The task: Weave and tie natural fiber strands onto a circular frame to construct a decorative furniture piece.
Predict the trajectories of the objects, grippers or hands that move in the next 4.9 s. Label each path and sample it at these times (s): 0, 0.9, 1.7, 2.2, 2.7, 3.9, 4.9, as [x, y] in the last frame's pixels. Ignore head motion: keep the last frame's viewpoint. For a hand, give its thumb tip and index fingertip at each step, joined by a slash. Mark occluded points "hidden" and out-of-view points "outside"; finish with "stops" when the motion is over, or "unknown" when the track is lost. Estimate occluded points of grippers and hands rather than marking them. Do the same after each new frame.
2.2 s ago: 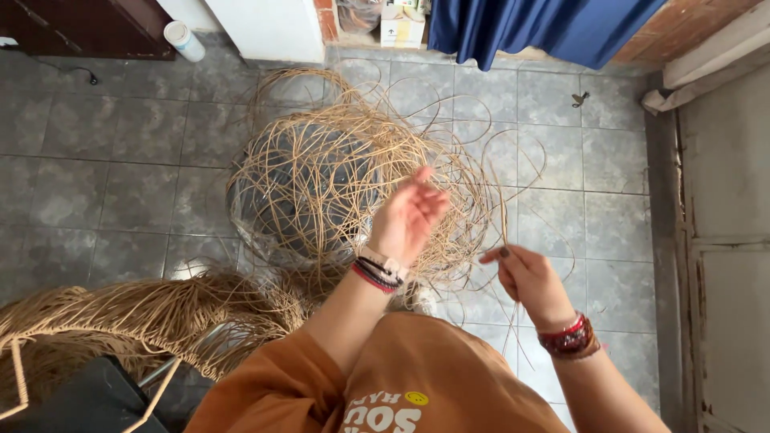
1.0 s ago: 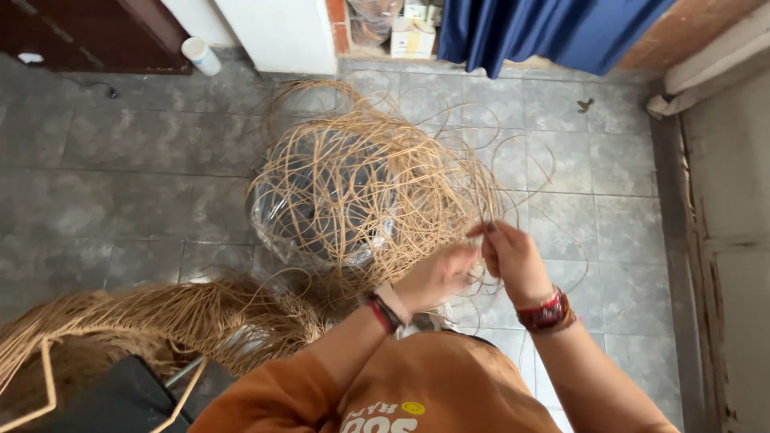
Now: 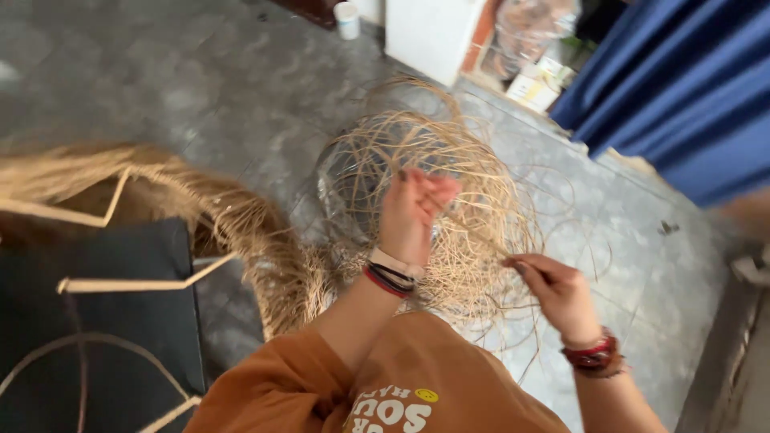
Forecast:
tan fiber strand: [479, 238] [349, 361] outside outside outside outside [110, 428]
left hand: [398, 170]/[425, 183] outside/[337, 427] outside outside outside outside [158, 413]/[141, 420]
right hand: [517, 265]/[505, 260] [382, 309]/[392, 307] [268, 397]/[268, 390] [179, 386]/[190, 379] [145, 401]/[160, 388] [166, 412]/[171, 410] outside

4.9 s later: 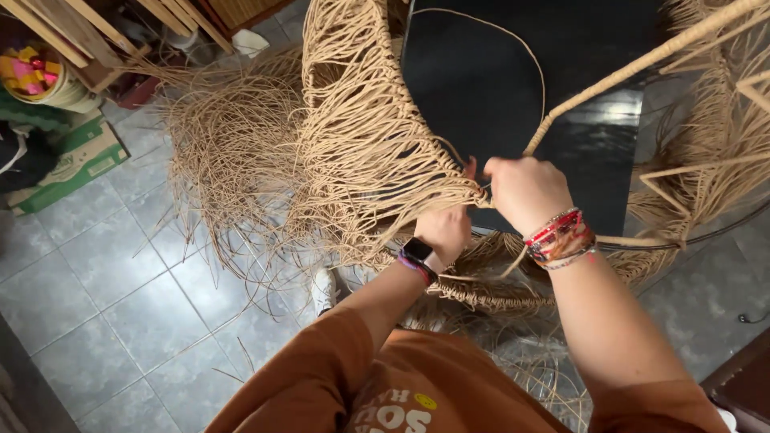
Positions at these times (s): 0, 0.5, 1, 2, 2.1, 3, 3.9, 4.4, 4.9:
tan fiber strand: [479, 192] [476, 235] [483, 230] [458, 255] [457, 256] [458, 254] [456, 244] [452, 242] [450, 242]
left hand: [460, 217]/[463, 203] [462, 294]/[460, 287] [485, 233]/[482, 219] [443, 283]/[457, 275] [456, 283]/[466, 271] [448, 292]/[457, 293] [451, 283]/[453, 281] [435, 301]/[440, 284] [425, 286]/[433, 281]
right hand: [499, 177]/[494, 180] [471, 270]/[453, 260] [492, 254]/[488, 247] [469, 252]/[465, 246] [469, 251]/[464, 246] [465, 259]/[456, 239] [465, 256]/[455, 237] stops

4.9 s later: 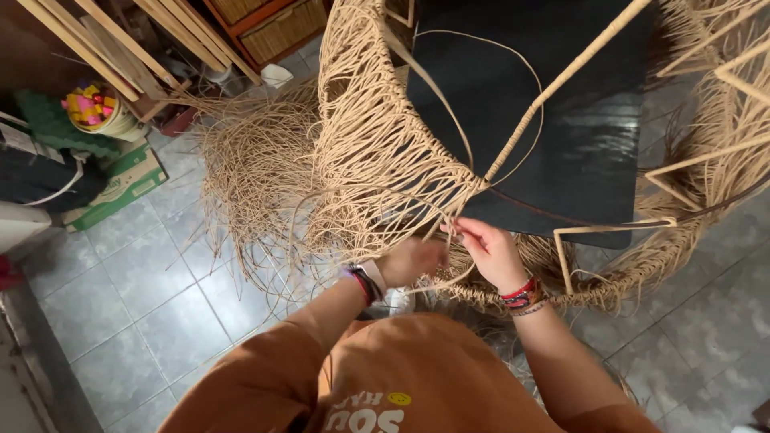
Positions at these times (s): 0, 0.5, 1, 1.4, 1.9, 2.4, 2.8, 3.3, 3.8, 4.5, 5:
tan fiber strand: [450, 229] [450, 222] [444, 222] [468, 209] [478, 199] [481, 198] [468, 192] [453, 206] [440, 198] hidden hidden
left hand: [428, 272]/[437, 268] [439, 238]/[451, 248] [409, 270]/[402, 267] [455, 225]/[470, 212] [463, 130]/[471, 165] [442, 72]/[447, 104] [455, 111]/[461, 146] [468, 260]/[443, 265] [431, 236]/[414, 239] [490, 377]/[510, 392] outside
right hand: [464, 237]/[457, 220] [459, 235]/[450, 219] [462, 233]/[455, 218] [463, 233]/[454, 227] [489, 230]/[479, 219] [479, 248]/[465, 253] [458, 248]/[449, 253] [490, 200]/[500, 188] [466, 185]/[491, 196] [482, 387]/[505, 370] outside

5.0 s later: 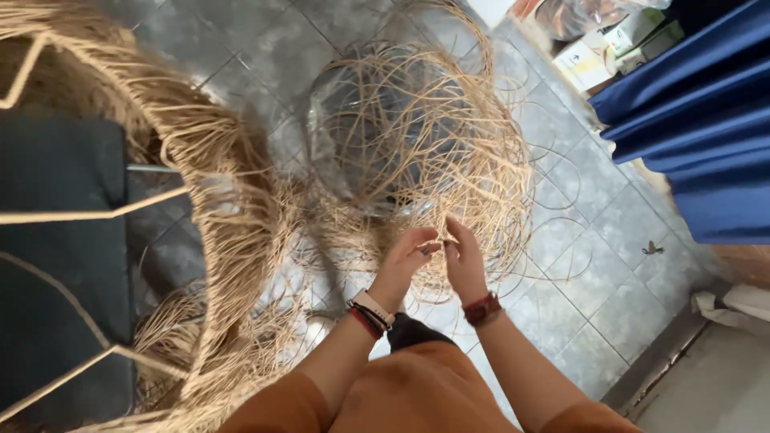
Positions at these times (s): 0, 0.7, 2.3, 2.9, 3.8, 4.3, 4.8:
tan fiber strand: hidden hidden [512, 313] [534, 312] [538, 323] [574, 284] [521, 302]
left hand: [425, 255]/[432, 235] [461, 221]/[470, 219] [507, 347]/[505, 345] [523, 328]/[536, 333] [555, 299]/[560, 302] [469, 272]/[453, 240] [527, 255]/[534, 266]
right hand: [448, 244]/[447, 221] [480, 208]/[468, 207] [541, 271]/[515, 256] [552, 306]/[518, 292] [537, 351]/[528, 339] [578, 306]/[562, 294] [537, 335]/[515, 322]

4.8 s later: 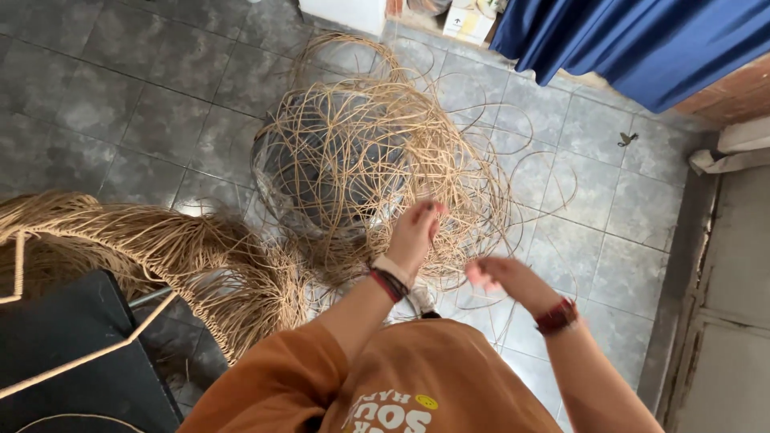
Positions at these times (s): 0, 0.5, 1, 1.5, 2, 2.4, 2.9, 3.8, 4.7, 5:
tan fiber strand: [455, 247] [415, 228] [410, 232] [451, 220] [454, 246] [472, 250] [458, 269] [476, 257] [470, 254] [470, 253]
left hand: [433, 208]/[446, 213] [411, 265]/[420, 269] [409, 281]/[412, 281] [426, 246]/[420, 221] [406, 171]/[413, 171] [475, 278]/[473, 286] [454, 235]/[465, 251] [454, 227]/[480, 228] [449, 193]/[471, 198] [426, 178]/[445, 181]
right hand: [483, 266]/[468, 265] [427, 162]/[426, 143] [420, 149]/[419, 151] [455, 223]/[454, 233] [498, 285]/[492, 293] [481, 226]/[462, 231] [483, 277]/[466, 279] [487, 267]/[479, 277] [484, 282]/[472, 294] [498, 297]/[481, 300]

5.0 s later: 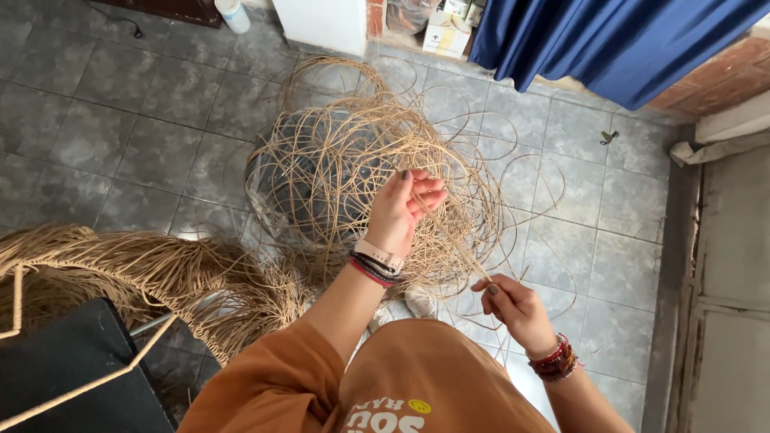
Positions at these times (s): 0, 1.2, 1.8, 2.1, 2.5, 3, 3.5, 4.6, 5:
tan fiber strand: [458, 245] [468, 240] [451, 244] [387, 257] [354, 401] outside outside outside outside
left hand: [411, 176]/[429, 178] [468, 223]/[488, 224] [406, 250]/[396, 246] [334, 325]/[344, 307] [364, 432]/[308, 417] outside outside outside outside
right hand: [490, 287]/[474, 292] [472, 245]/[460, 249] [499, 249]/[498, 259] [437, 240]/[440, 238] [361, 383]/[362, 372] outside outside outside outside

